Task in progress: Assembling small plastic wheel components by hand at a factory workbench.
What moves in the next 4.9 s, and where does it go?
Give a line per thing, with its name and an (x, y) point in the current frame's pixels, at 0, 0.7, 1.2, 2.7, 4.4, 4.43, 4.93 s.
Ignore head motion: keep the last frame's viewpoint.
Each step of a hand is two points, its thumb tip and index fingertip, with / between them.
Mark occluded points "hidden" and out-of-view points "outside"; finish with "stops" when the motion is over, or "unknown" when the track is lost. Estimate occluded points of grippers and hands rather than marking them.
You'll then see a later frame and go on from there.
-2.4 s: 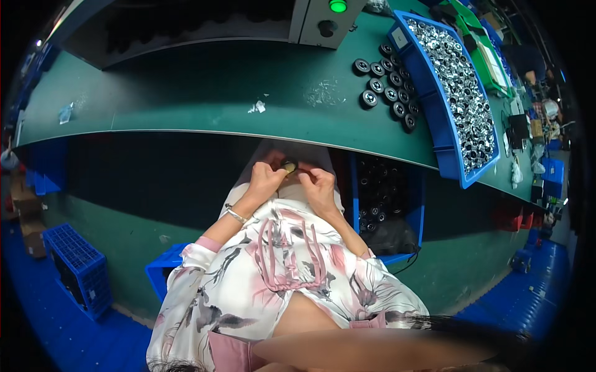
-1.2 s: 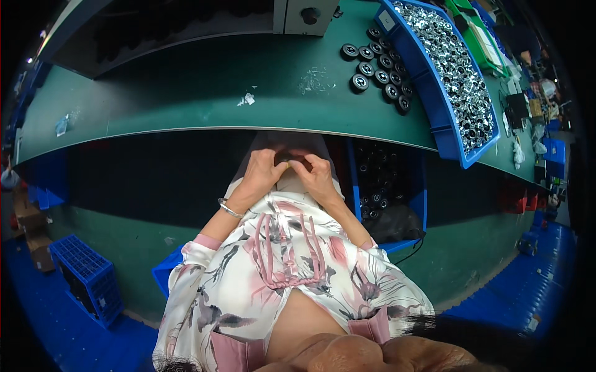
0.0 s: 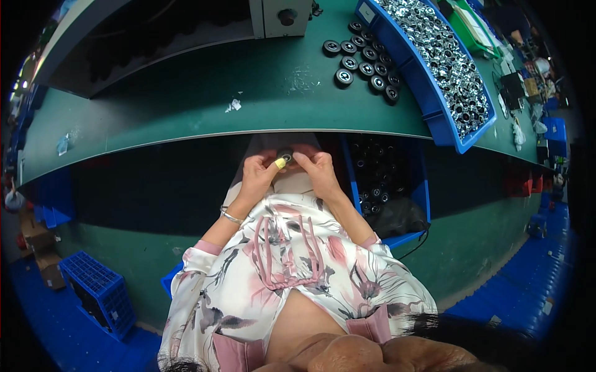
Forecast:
left hand: (284, 164)/(284, 158) (279, 161)/(280, 156) (280, 162)/(281, 158) (298, 169)/(296, 152) (282, 158)/(295, 157) (282, 157)/(296, 157) (280, 158)/(289, 160)
right hand: (295, 157)/(288, 151) (288, 165)/(285, 151) (292, 156)/(286, 158) (298, 171)/(293, 149) (290, 173)/(294, 153) stops

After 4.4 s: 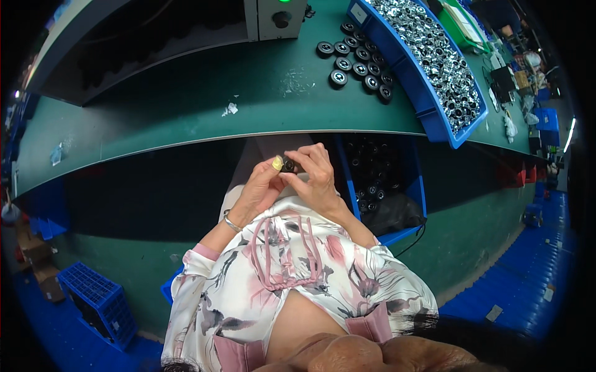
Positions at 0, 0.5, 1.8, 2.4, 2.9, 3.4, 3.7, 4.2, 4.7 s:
left hand: (279, 159)/(292, 158) (277, 160)/(286, 161) (280, 164)/(281, 160) (278, 165)/(281, 169) (281, 159)/(282, 155) (279, 165)/(274, 161) (281, 165)/(277, 157) (280, 167)/(278, 157) (277, 163)/(284, 163)
right hand: (288, 175)/(291, 153) (286, 174)/(290, 154) (289, 168)/(290, 157) (284, 169)/(288, 165) (290, 161)/(289, 160) (292, 163)/(288, 160) (293, 165)/(293, 161) (291, 168)/(294, 165) (294, 163)/(299, 161)

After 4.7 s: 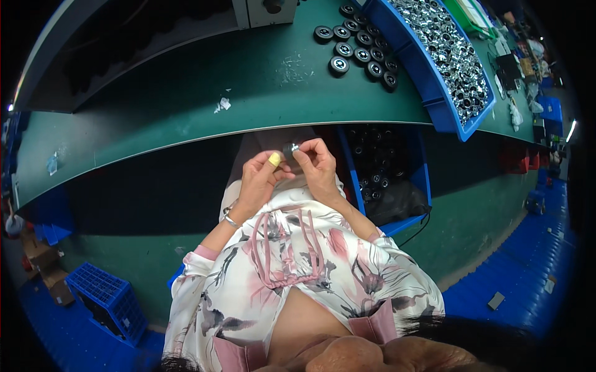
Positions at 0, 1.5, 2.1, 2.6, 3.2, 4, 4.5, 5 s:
chrome wheel hub: (294, 148) (305, 165) (302, 160) (290, 151) (290, 153) hidden hidden hidden
left hand: (276, 157)/(284, 155) (280, 160)/(284, 157) (269, 153)/(277, 156) (273, 154)/(283, 155) (285, 158)/(289, 151) (282, 163)/(283, 152) (280, 148)/(281, 144) (284, 152)/(286, 145)
right hand: (295, 155)/(300, 152) (288, 168)/(291, 166) (293, 159)/(292, 152) (291, 157)/(286, 146) (294, 162)/(295, 149) (290, 165)/(293, 155) (287, 153)/(292, 145) (290, 156)/(289, 146)

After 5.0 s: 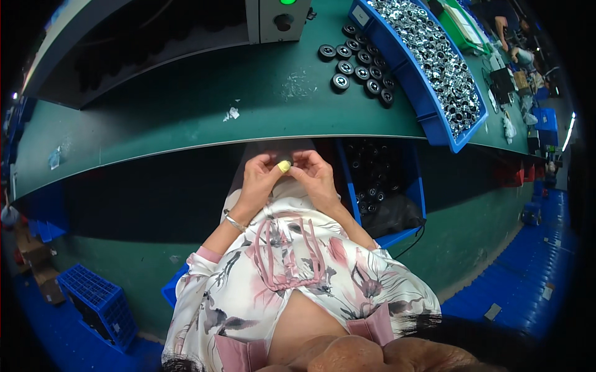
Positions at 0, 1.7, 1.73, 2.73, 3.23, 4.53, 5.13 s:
black plastic wheel: (284, 162) (280, 170) (280, 169) (280, 166) (285, 166) (303, 163) (305, 162)
chrome wheel hub: hidden hidden hidden hidden (286, 166) hidden (302, 160)
left hand: (286, 163)/(287, 157) (278, 170)/(277, 163) (277, 170)/(276, 162) (279, 169)/(282, 164) (280, 165)/(282, 165) (293, 172)/(295, 158) (309, 169)/(300, 151)
right hand: (291, 167)/(291, 157) (291, 170)/(288, 159) (291, 169)/(288, 158) (288, 170)/(285, 161) (283, 175)/(289, 154) (296, 177)/(301, 148) (299, 169)/(306, 148)

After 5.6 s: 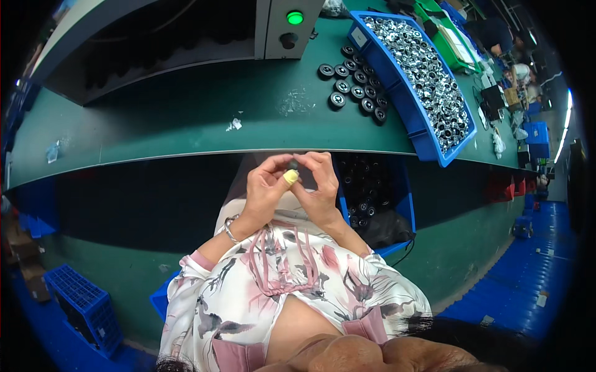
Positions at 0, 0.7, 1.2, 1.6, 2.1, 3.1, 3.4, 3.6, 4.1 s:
black plastic wheel: (293, 167) (291, 172) (293, 176) (298, 176) (289, 171) (291, 181) (289, 179) (289, 175) (292, 179)
left hand: (293, 174)/(295, 158) (284, 172)/(299, 167) (288, 176)/(298, 169) (302, 187)/(297, 168) (288, 181)/(287, 162) (282, 175)/(291, 176) (278, 175)/(285, 171) (281, 172)/(284, 165) (281, 176)/(289, 178)
right hand: (291, 178)/(299, 158) (292, 183)/(295, 161) (293, 185)/(296, 163) (297, 185)/(297, 163) (295, 191)/(298, 158) (290, 191)/(295, 169) (287, 191)/(290, 167) (286, 190)/(291, 170) (293, 188)/(294, 181)

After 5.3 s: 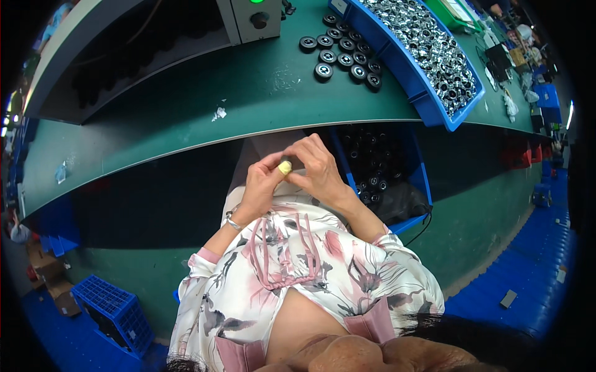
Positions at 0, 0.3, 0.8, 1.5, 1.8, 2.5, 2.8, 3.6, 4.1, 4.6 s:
black plastic wheel: (287, 163) (287, 165) (289, 167) (294, 83) (304, 66) stops
chrome wheel hub: hidden hidden (289, 167) (296, 82) (298, 78) (304, 66) stops
black plastic wheel: hidden hidden hidden hidden hidden (243, 94) (252, 138) (261, 170) (262, 166) (263, 175)
left hand: (286, 163)/(292, 153) (285, 163)/(295, 157) (279, 161)/(294, 160) (275, 86)/(281, 80) (191, 41)/(190, 23) (245, 108)/(235, 92) (253, 153)/(255, 147) (256, 164)/(259, 168) (259, 171)/(260, 166) (263, 180)/(267, 166)
right hand: (292, 169)/(291, 153) (291, 173)/(291, 155) (288, 178)/(292, 154) (299, 95)/(301, 71) (306, 79)/(307, 52) (251, 103)/(245, 101) (259, 147)/(264, 144) (265, 175)/(265, 173) (269, 173)/(265, 171) (271, 179)/(270, 177)

